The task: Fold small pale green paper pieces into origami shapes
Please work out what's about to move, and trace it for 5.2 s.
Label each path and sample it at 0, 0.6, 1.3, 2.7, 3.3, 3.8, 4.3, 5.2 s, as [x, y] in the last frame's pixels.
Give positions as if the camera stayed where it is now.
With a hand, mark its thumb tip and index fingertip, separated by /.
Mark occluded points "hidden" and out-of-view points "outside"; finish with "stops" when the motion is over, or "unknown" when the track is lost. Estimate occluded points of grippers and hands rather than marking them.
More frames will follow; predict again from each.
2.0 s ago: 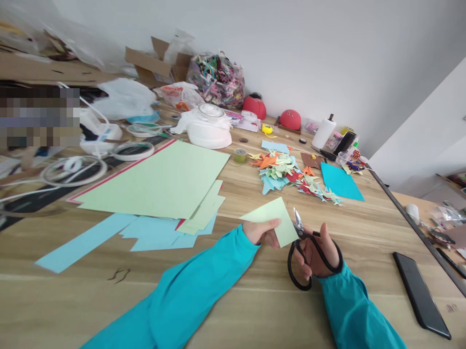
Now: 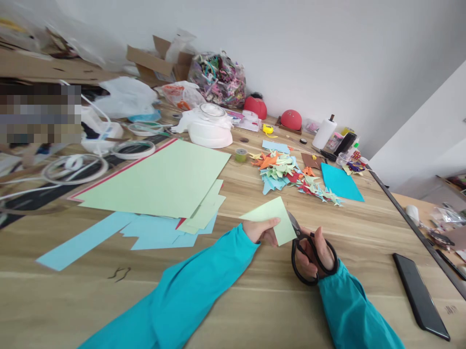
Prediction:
black-handled scissors: [307, 245] [307, 245] [307, 245] [309, 227] [316, 223] [324, 227] stops
small pale green paper square: [273, 216] [273, 216] [273, 216] [275, 212] [273, 209] [278, 216] [294, 209] [298, 206]
pale green paper offcut strip: hidden hidden hidden [284, 238] [284, 233] [286, 243] [275, 226] [206, 216]
left hand: [282, 220]/[281, 229] [282, 220]/[281, 230] [283, 219]/[282, 230] [286, 224]/[287, 223] [284, 218]/[285, 218] [289, 228]/[288, 224] [280, 225]/[265, 216] [287, 224]/[279, 215]
right hand: [316, 226]/[285, 225] [315, 227]/[284, 227] [315, 227]/[284, 227] [305, 228]/[311, 220] [318, 232]/[317, 222] [304, 229]/[303, 219] [307, 224]/[302, 231] [300, 225]/[300, 236]

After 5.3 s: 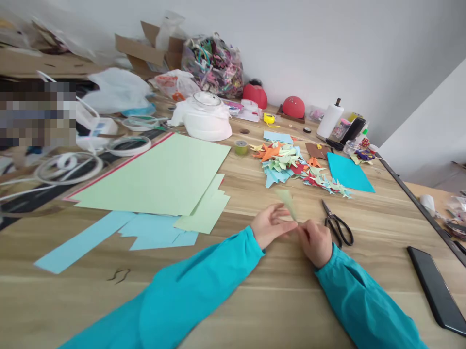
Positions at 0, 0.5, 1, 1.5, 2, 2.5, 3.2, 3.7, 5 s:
small pale green paper square: [288, 204] [285, 205] [282, 207] [288, 210] [291, 209] [289, 214] [286, 210] [289, 215] [284, 215]
left hand: [299, 224]/[287, 208] [293, 224]/[280, 202] [294, 227]/[276, 199] [295, 229]/[281, 202] [295, 228]/[284, 205] [296, 231]/[284, 205] [286, 227]/[283, 208] [292, 223]/[290, 216] [270, 219]/[283, 213]
right hand: [297, 227]/[300, 236] [289, 238]/[295, 245] [287, 241]/[290, 245] [290, 235]/[295, 243] [288, 236]/[293, 240] [291, 234]/[290, 238] [301, 226]/[301, 231] [303, 220]/[311, 207] [302, 231]/[293, 214]

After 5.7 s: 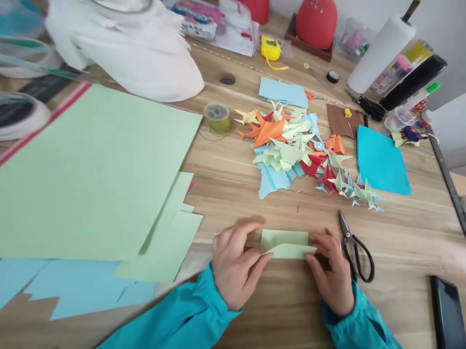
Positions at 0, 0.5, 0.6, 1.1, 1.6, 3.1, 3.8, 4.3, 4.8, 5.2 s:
left hand: [265, 252]/[260, 261] [268, 251]/[259, 260] [267, 251]/[258, 260] [263, 251]/[257, 261] [272, 278]/[282, 265] [282, 288]/[287, 256] [286, 289]/[286, 257] [285, 290]/[287, 257] [283, 288]/[286, 256] [282, 288]/[288, 256]

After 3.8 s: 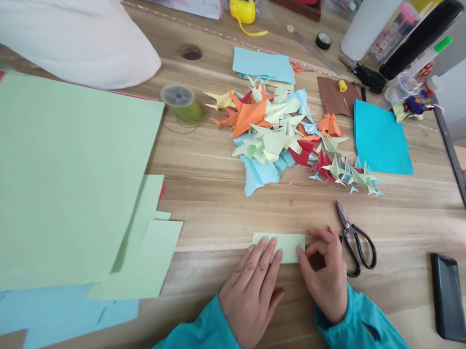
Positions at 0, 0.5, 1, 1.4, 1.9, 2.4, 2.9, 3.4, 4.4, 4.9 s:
small pale green paper square: [280, 247] [279, 247] [279, 246] [280, 246] [280, 245] [280, 245] [281, 245] [279, 244] [282, 234] [279, 262]
left hand: [284, 286]/[283, 253] [284, 287]/[284, 253] [281, 284]/[283, 253] [281, 284]/[285, 252] [281, 283]/[287, 253] [282, 283]/[287, 252] [288, 302]/[285, 252] [258, 290]/[258, 251] [277, 235]/[270, 233] [254, 269]/[254, 265]
right hand: [302, 250]/[313, 234] [302, 248]/[312, 236] [304, 250]/[315, 237] [305, 249]/[313, 240] [302, 255]/[300, 240] [296, 260]/[297, 240] [294, 258]/[298, 239] [294, 254]/[299, 238] [283, 254]/[282, 252] [303, 279]/[292, 272]

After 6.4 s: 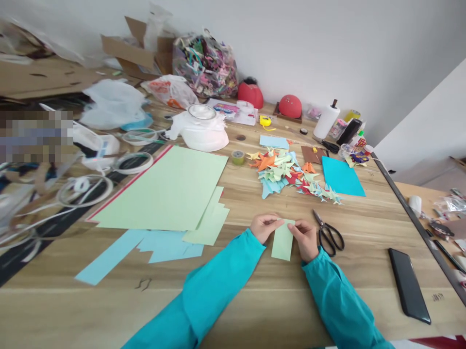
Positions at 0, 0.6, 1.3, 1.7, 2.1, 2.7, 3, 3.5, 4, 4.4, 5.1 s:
small pale green paper square: [283, 239] [282, 242] [284, 247] [287, 246] [292, 237] [279, 225] [283, 235] [282, 234] [277, 225] [279, 224] [290, 228]
left hand: [285, 221]/[283, 224] [284, 219]/[281, 228] [288, 228]/[285, 236] [288, 229]/[287, 237] [288, 230]/[288, 238] [276, 213]/[275, 215] [286, 225]/[282, 226] [286, 223]/[283, 226] [275, 212]/[273, 212] [276, 214]/[274, 213] [287, 225]/[286, 232]
right hand: [289, 226]/[290, 228] [290, 224]/[291, 228] [287, 227]/[285, 229] [290, 224]/[289, 227] [300, 216]/[300, 219] [294, 223]/[295, 225] [287, 228]/[286, 229] [286, 228]/[286, 233] [294, 227]/[294, 232] [290, 225]/[292, 230] [293, 223]/[295, 214]

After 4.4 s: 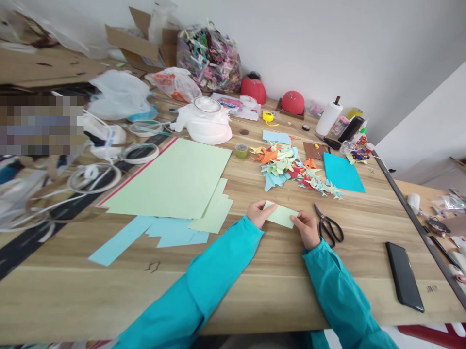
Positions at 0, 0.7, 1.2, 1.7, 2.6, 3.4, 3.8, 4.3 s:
small pale green paper square: [281, 215] [292, 220] [295, 224] [303, 218] [296, 223] [300, 220] [298, 223] [296, 215]
left hand: [279, 206]/[276, 206] [288, 217]/[288, 223] [290, 222]/[282, 232] [290, 224]/[290, 231] [290, 221]/[286, 231] [290, 220]/[290, 227] [288, 222]/[287, 228] [288, 216]/[285, 221]
right hand: [292, 217]/[294, 222] [295, 215]/[297, 206] [291, 218]/[293, 217] [304, 209]/[305, 210] [293, 216]/[295, 217] [302, 209]/[303, 209] [307, 207]/[305, 207] [311, 205]/[308, 206]

